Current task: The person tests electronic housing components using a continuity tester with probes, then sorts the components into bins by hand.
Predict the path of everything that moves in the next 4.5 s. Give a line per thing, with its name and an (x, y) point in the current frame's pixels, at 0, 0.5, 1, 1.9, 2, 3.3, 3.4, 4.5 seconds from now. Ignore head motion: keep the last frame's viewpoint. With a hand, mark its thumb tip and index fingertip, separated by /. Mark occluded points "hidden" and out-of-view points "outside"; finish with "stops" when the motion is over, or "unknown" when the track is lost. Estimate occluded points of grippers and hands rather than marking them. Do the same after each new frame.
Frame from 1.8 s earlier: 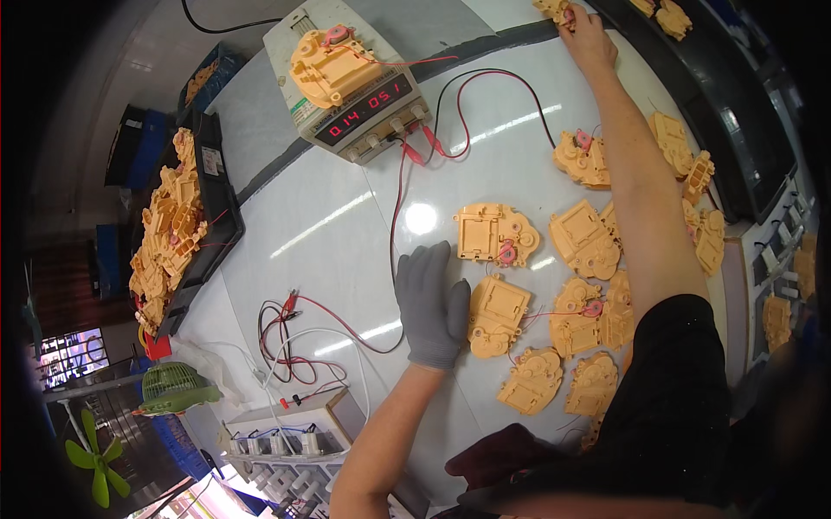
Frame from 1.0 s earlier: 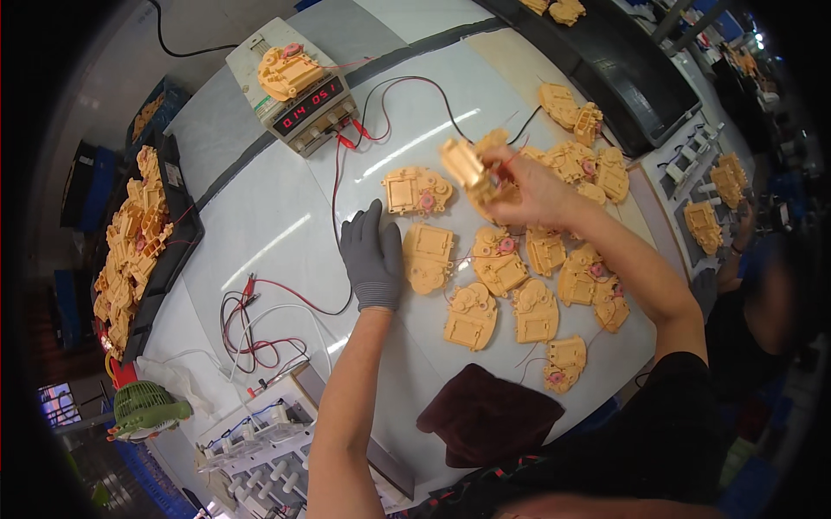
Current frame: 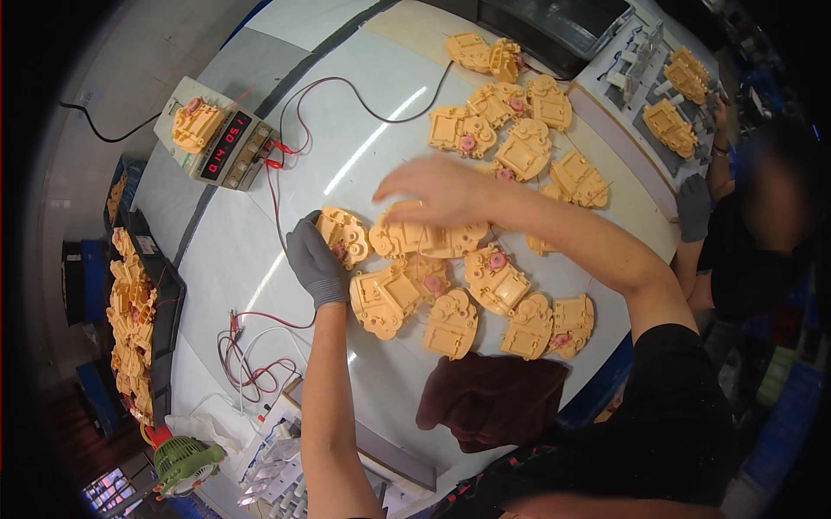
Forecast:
orange plastic housing with pink wheel: (341, 237) (343, 235) (348, 258) hidden hidden hidden hidden hidden
orange plastic housing: (382, 301) (380, 299) (385, 328) stops
orange plastic housing with red wire: (570, 326) (570, 326) (564, 311) (599, 326) (527, 428) outside outside (390, 507)
dark maroon cloth: (491, 400) (491, 400) (491, 400) (491, 400) (491, 400) (492, 364) (493, 364) (478, 406)
left hand: (309, 228)/(319, 216) (312, 223)/(314, 208) (316, 253)/(325, 238) outside outside outside outside outside/(388, 504)
right hand: (391, 224)/(381, 199) (433, 177)/(432, 150) (595, 305)/(587, 293) (585, 336)/(604, 307) (520, 443)/(536, 418) (455, 358)/(466, 341) (453, 359)/(465, 342) outside/(391, 508)

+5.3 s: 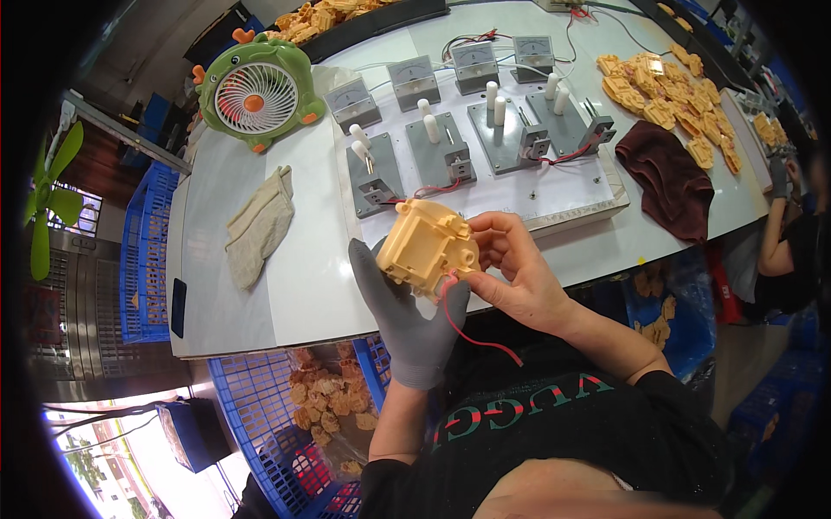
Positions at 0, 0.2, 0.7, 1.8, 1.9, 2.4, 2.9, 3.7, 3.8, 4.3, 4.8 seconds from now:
orange plastic housing with red wire: (427, 247) (389, 213) (413, 94) (434, 122) stops
left hand: (459, 279)/(354, 238) (412, 243)/(308, 191) (426, 74)/(388, 54) (295, 145)/(294, 133) (284, 152)/(283, 141) (317, 175)/(314, 158) (312, 182)/(310, 163) (325, 175)/(317, 152) (325, 176)/(318, 152) (323, 178)/(313, 152) (316, 177)/(311, 154)
right hand: (463, 278)/(465, 220) (463, 266)/(464, 210) (458, 197)/(457, 167) (450, 220)/(457, 218) (451, 221)/(458, 219) (451, 225)/(461, 222) stops

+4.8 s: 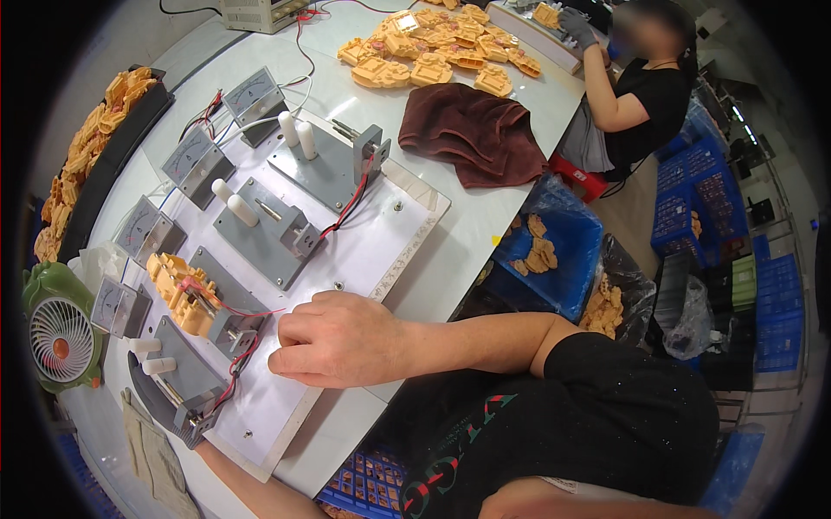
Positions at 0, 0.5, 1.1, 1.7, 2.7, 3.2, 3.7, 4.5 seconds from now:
left hand: (153, 377)/(133, 354) (156, 376)/(132, 356) (155, 376)/(133, 356) (152, 377)/(132, 355) (145, 377)/(131, 355) (147, 375)/(130, 354) (139, 374)/(134, 338) (150, 344)/(147, 330)
right hand: (290, 371)/(291, 367) (288, 371)/(292, 366) (289, 369)/(294, 367) (289, 370)/(293, 368) (289, 372)/(298, 367) (287, 373)/(294, 366) (296, 372)/(295, 364) (352, 304)/(339, 302)

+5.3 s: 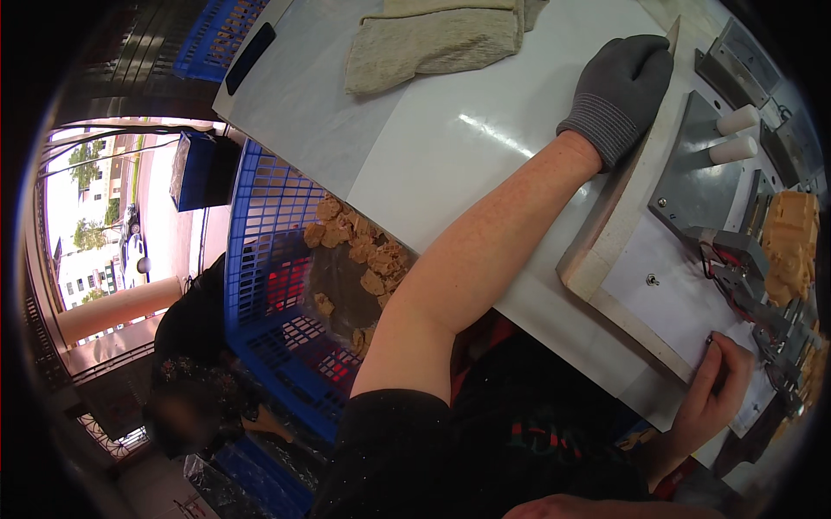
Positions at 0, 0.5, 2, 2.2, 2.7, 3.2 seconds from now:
left hand: (661, 59)/(657, 50) (660, 55)/(656, 45) (650, 42)/(643, 29) (639, 37)/(636, 32) (644, 38)/(646, 32) (634, 35)/(633, 27)
right hand: (715, 350)/(717, 338) (717, 342)/(719, 331) (704, 332)/(717, 325) (701, 329)/(718, 322) (699, 330)/(715, 324) (704, 321)/(712, 323)

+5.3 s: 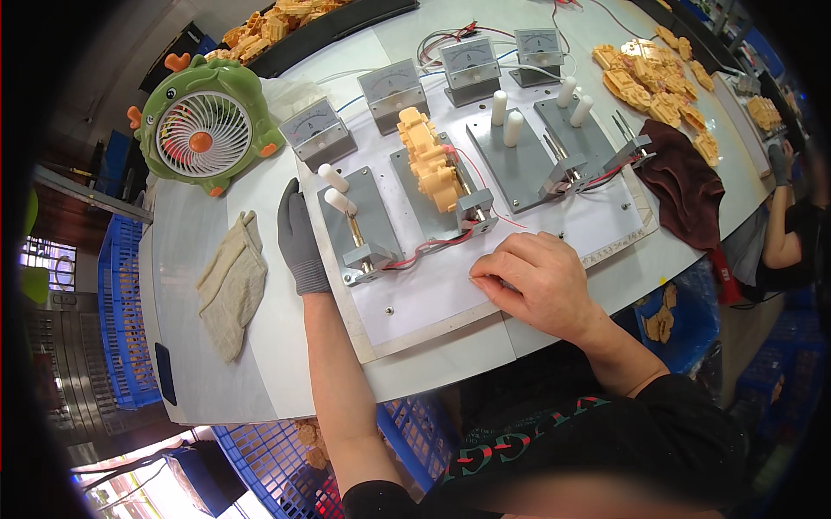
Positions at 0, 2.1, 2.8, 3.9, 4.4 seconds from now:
orange plastic housing with red wire: (430, 160) (395, 137) (771, 427) hidden hidden
orange plastic housing with red wire: (665, 109) (665, 109) (665, 109) (663, 98) (679, 191)
left hand: (293, 195)/(298, 178) (362, 121)/(348, 92) (730, 400)/(771, 349) (502, 396)/(501, 349) (578, 351)/(540, 269)
right hand: (482, 280)/(485, 274) (433, 269)/(426, 228) (439, 255)/(429, 211) (649, 103)/(667, 90) (719, 238)/(675, 155)

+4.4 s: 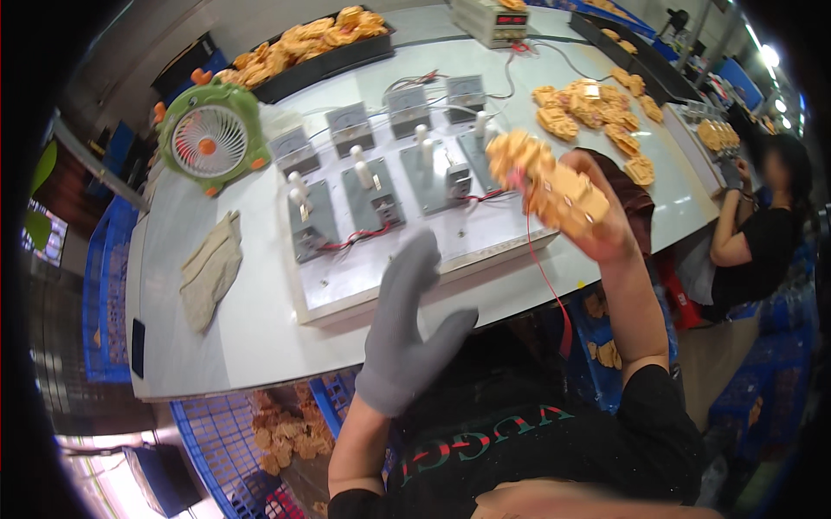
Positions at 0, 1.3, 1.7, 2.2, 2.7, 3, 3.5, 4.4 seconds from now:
orange plastic housing with red wire: (548, 182) (348, 141) (368, 178) (362, 170) stops
left hand: (464, 315)/(423, 242) (366, 142)/(340, 113) (364, 151)/(352, 133) (249, 194)/(249, 182) (257, 210)/(256, 197) (263, 214)/(256, 195) (259, 215)/(255, 196) (256, 208)/(255, 195)
right hand: (589, 213)/(549, 157) (388, 243)/(387, 219) (389, 240)/(387, 214) (393, 264)/(397, 256) (388, 268)/(395, 263) stops

